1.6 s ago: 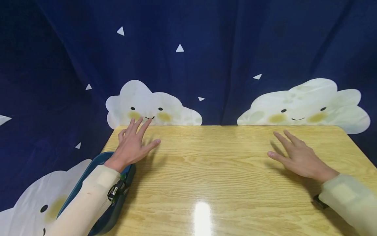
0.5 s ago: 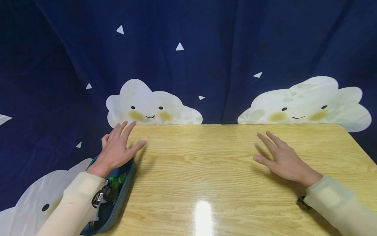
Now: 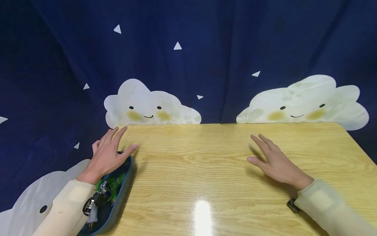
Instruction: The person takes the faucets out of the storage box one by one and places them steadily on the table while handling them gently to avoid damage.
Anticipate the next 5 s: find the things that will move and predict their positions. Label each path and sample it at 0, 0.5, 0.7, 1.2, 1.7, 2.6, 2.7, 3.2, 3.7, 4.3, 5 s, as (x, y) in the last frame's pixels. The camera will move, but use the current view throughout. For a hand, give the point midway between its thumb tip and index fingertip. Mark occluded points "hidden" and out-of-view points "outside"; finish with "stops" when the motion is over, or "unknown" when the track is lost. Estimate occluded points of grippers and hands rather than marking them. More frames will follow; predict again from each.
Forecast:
left hand: (133, 136) (121, 137) (118, 138) (111, 141) (110, 148) (107, 157) (106, 157) (102, 159) (97, 165) (94, 173) (93, 175)
right hand: (251, 146) (246, 147) (243, 148) (239, 148) (235, 149) (219, 152) (218, 153) (208, 156) unknown

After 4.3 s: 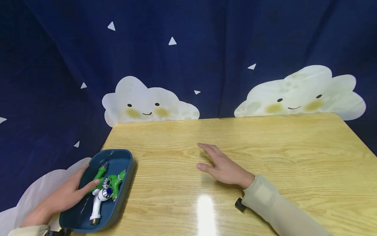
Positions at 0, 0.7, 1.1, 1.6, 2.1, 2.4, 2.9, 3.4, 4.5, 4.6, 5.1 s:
dark blue plastic storage box: (98, 189) (99, 190) (101, 190) (104, 190) (110, 190) (113, 189) (119, 189) (123, 190) (135, 187) (137, 186) (144, 183)
white faucet: (98, 199) (99, 199) (101, 200) (104, 199) (109, 199) (112, 198) (118, 199) (122, 199) (135, 195) (136, 194) (143, 192)
left hand: (96, 171) (94, 172) (95, 173) (98, 172) (104, 172) (108, 173) (114, 172) (117, 172) (126, 170) (127, 170) (133, 168)

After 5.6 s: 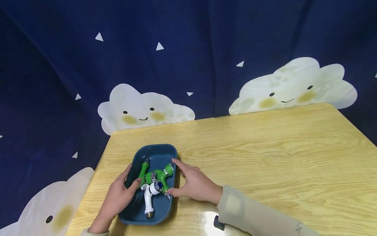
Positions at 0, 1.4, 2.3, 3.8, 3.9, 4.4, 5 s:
dark blue plastic storage box: (150, 184) (176, 173) (197, 171) (223, 173) (224, 173) (228, 173) (228, 173)
white faucet: (149, 193) (173, 183) (194, 181) (218, 183) (219, 183) (223, 183) (223, 183)
right hand: (171, 173) (197, 163) (220, 161) (245, 161) (246, 161) (248, 161) (250, 160)

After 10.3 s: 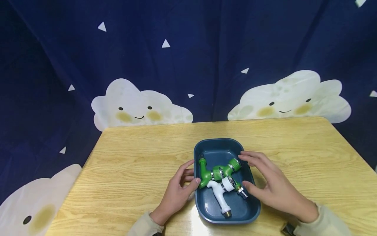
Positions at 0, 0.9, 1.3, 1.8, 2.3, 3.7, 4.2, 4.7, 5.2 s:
right hand: (241, 170) (230, 181) (226, 184) (224, 186) (221, 188) (216, 189) stops

